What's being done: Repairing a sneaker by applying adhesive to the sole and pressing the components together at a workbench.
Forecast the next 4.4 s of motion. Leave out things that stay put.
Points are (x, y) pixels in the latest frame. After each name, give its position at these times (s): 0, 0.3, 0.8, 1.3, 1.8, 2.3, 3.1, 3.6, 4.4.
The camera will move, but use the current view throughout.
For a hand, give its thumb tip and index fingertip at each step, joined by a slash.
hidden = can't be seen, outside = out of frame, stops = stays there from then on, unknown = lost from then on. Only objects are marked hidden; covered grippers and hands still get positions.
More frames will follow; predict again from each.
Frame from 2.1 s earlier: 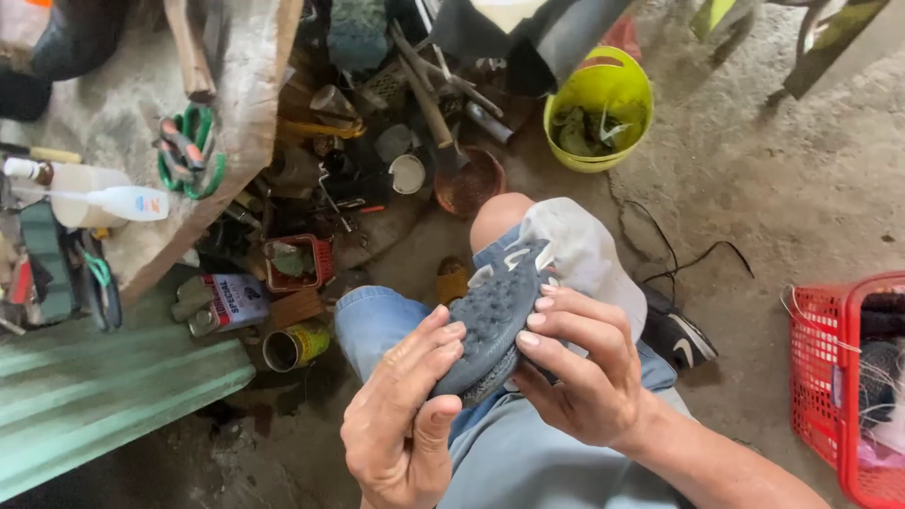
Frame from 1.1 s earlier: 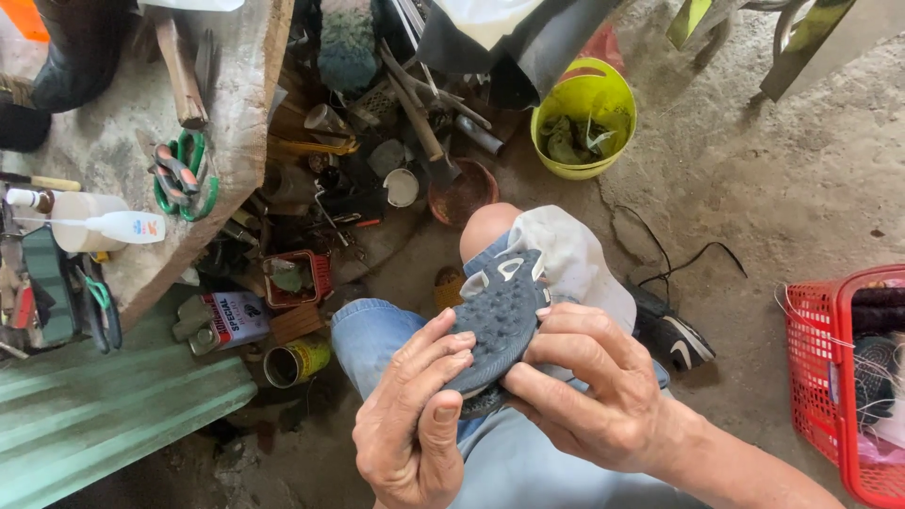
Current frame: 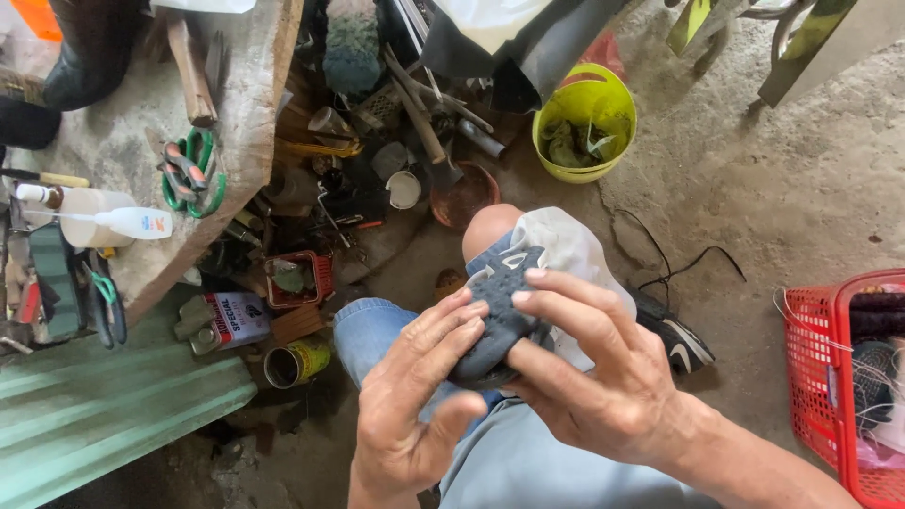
black sneaker with white swoosh: (499, 317) (494, 310) (486, 312) (461, 316) (455, 316) (434, 301) (469, 357) (534, 339) (524, 350)
left hand: (475, 406)/(476, 327) (474, 390)/(473, 343) (441, 388)/(443, 348) (447, 386)/(424, 344) (429, 387)/(421, 354) (385, 362)/(379, 330) (412, 357)/(420, 322) (507, 314)/(490, 282) (494, 347)/(488, 323)
right hand: (508, 386)/(507, 343) (499, 376)/(504, 347) (501, 367)/(507, 343) (483, 358)/(469, 339) (460, 363)/(466, 346) (436, 332)/(440, 312) (458, 345)/(461, 314) (523, 304)/(512, 287) (504, 343)/(503, 312)

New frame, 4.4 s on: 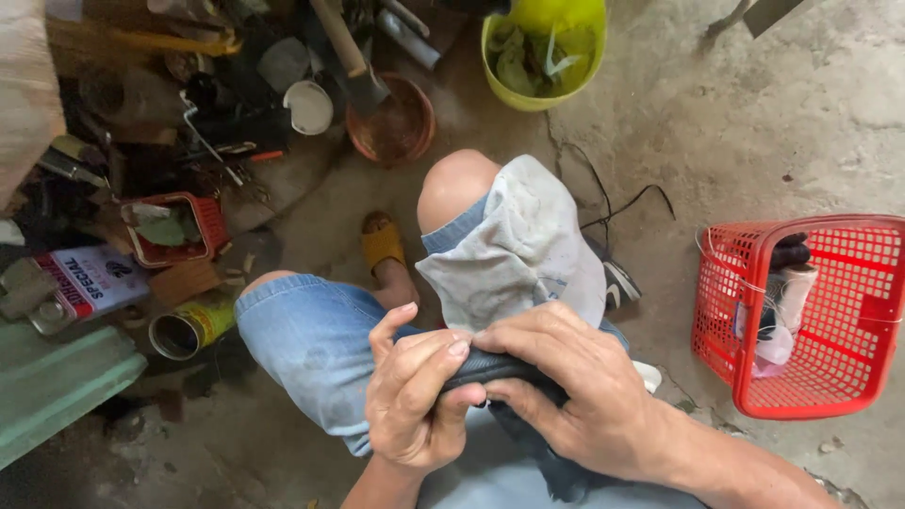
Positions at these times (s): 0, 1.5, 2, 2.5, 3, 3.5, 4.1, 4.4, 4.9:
black sneaker with white swoosh: (516, 396) (554, 301) (545, 293) (534, 290) (530, 292) (529, 291) (531, 286) stops
small white glue bottle: hidden (5, 290) (390, 372) (394, 352) (403, 342) (395, 341) (375, 339) (367, 332) (355, 331)
left hand: (474, 389)/(464, 354) (57, 296)/(72, 292) (398, 391)/(369, 356) (394, 360)/(376, 328) (409, 346)/(397, 316) (398, 347)/(384, 318) (379, 341)/(362, 318) (373, 332)/(357, 310) (357, 331)/(343, 307)
right hand: (491, 390)/(483, 339) (508, 286)/(519, 256) (501, 288)/(512, 257) (494, 291)/(503, 261) (494, 292)/(498, 262) (492, 293)/(499, 260) (494, 285)/(502, 254) (496, 283)/(504, 253) (501, 279)/(510, 248)

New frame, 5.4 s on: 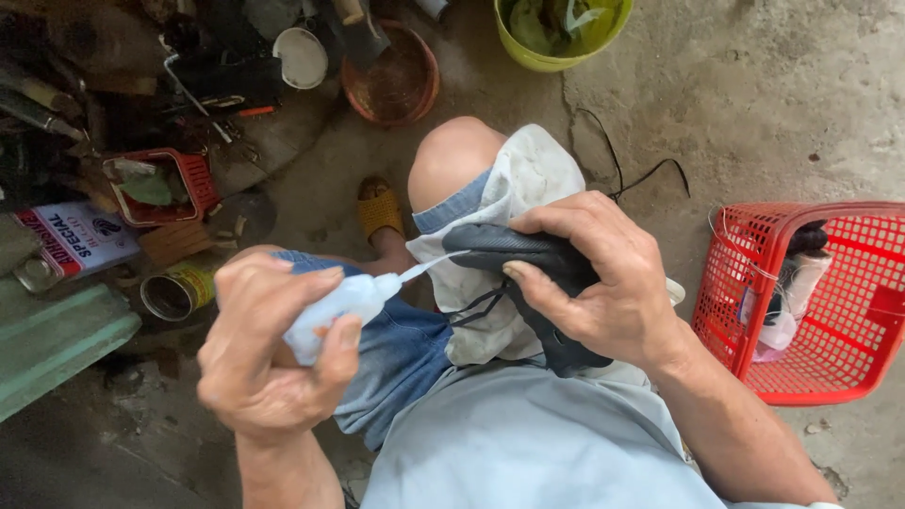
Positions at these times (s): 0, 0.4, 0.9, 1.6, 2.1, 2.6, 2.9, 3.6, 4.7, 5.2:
black sneaker with white swoosh: (544, 276) (551, 276) (579, 310) (476, 429) (496, 469) (481, 430) (445, 426) (502, 466) outside (503, 379)
small white glue bottle: (337, 314) (330, 308) (72, 308) outside stops
left hand: (345, 308)/(332, 285) (336, 309)/(318, 278) (65, 345)/(39, 288) outside outside/(408, 469) outside/(355, 483) outside/(324, 479) outside/(427, 474) outside/(619, 497) (510, 366)/(475, 293)
right hand: (510, 262)/(523, 226) (525, 254)/(533, 216) (588, 256)/(577, 216) (528, 463)/(492, 371) (488, 497)/(466, 436) (499, 455)/(440, 393) (456, 455)/(427, 409) (519, 463)/(476, 407) outside/(649, 497) (551, 287)/(522, 248)

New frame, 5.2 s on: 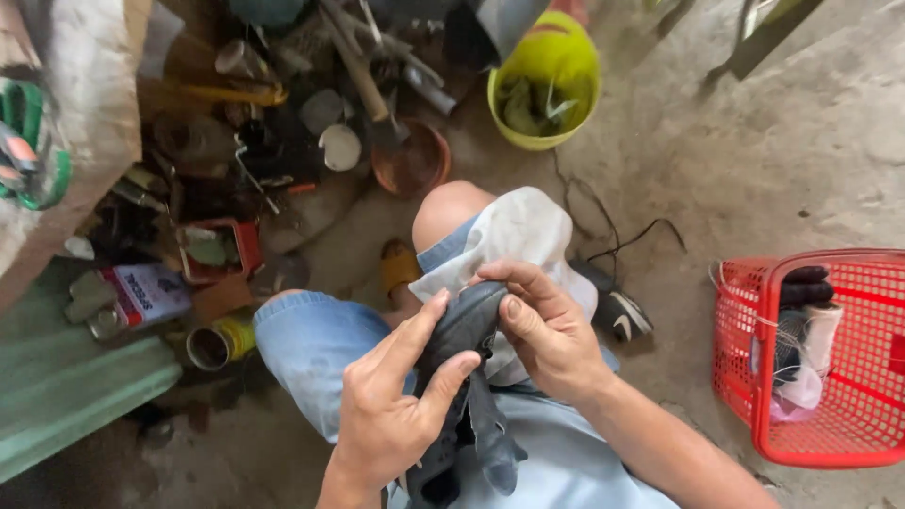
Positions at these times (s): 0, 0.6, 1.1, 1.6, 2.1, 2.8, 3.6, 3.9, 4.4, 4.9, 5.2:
black sneaker with white swoosh: (467, 375) (486, 355) (465, 389) (450, 382) (474, 391) (487, 397) (477, 396) (475, 395) (475, 395) (459, 410) (457, 413)
small white glue bottle: outside outside outside outside outside (281, 484) (308, 448) (294, 450) (288, 446) (264, 474) (264, 472)
left hand: (470, 361)/(439, 298) (440, 339)/(400, 283) (415, 331)/(399, 301) outside (9, 245)/outside (299, 485)/(259, 448) (322, 442)/(294, 406) (309, 449)/(281, 413) (303, 446)/(275, 412) (274, 465)/(254, 431) (276, 462)/(255, 431)
right hand: (508, 303)/(486, 274) (467, 275)/(443, 244) (428, 309)/(409, 285) (439, 313)/(415, 292) (463, 338)/(442, 296) (457, 358)/(446, 313) (444, 367)/(437, 314) (446, 362)/(438, 313) (447, 363)/(438, 312) (404, 388)/(417, 331) (399, 392)/(412, 334)

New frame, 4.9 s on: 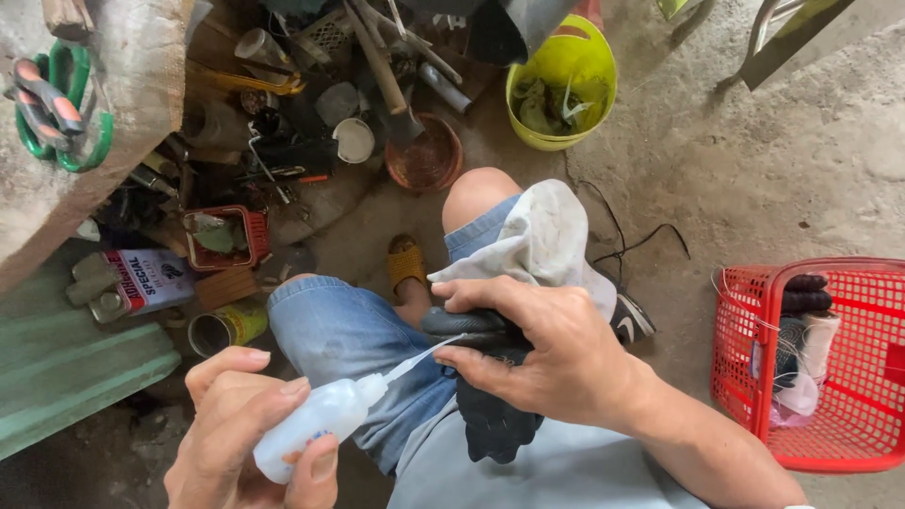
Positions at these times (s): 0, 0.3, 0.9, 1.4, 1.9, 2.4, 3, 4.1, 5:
black sneaker with white swoosh: (495, 379) (493, 381) (489, 386) (473, 386) (501, 369) (542, 343) (499, 369) (496, 357) (467, 355)
small white glue bottle: (315, 426) (316, 423) (293, 433) (306, 435) (208, 380) outside outside stops
left hand: (317, 423)/(297, 389) (319, 419)/(297, 389) (299, 427)/(278, 397) (314, 429)/(295, 397) (204, 405)/(180, 359) outside (371, 380)/(357, 318) (450, 395)/(453, 350) (445, 361)/(446, 330)
right hand: (440, 356)/(455, 301) (435, 361)/(450, 305) (431, 362)/(447, 307) (413, 363)/(426, 311) (474, 340)/(463, 292) (583, 330)/(574, 261) (479, 392)/(466, 324) (491, 405)/(474, 345) (492, 357)/(462, 333)

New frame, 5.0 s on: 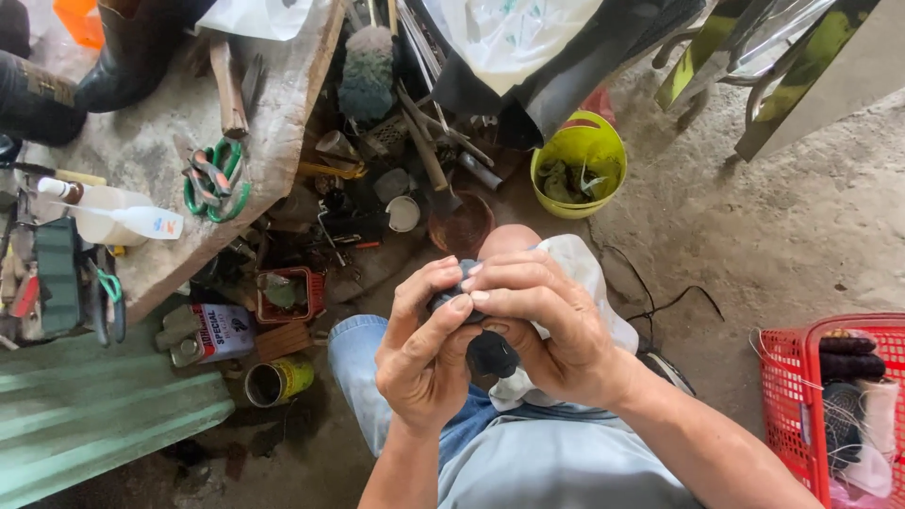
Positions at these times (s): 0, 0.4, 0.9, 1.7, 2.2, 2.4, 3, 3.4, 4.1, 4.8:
black sneaker with white swoosh: (481, 322) (482, 322) (475, 320) (511, 272) (492, 299) (463, 317) (463, 316) (459, 312) (447, 297) (459, 295)
stained white cloth: (577, 283) (577, 283) (577, 283) (564, 358) (539, 362) (576, 299) stops
left hand: (466, 331)/(467, 305) (432, 333)/(438, 312) (446, 340)/(421, 305) (537, 367)/(513, 322) (450, 359)/(452, 339) (409, 360)/(371, 319) (424, 350)/(425, 318) (428, 346)/(410, 316) (396, 326)/(381, 305) (415, 317)/(408, 296)
right hand: (498, 322)/(477, 302) (471, 324)/(451, 291) (478, 326)/(455, 284) (538, 263)/(533, 218) (506, 297)/(492, 255) (470, 332)/(453, 292) (465, 331)/(442, 296) (464, 329)/(434, 295) (444, 297)/(417, 268) (445, 288)/(427, 270)

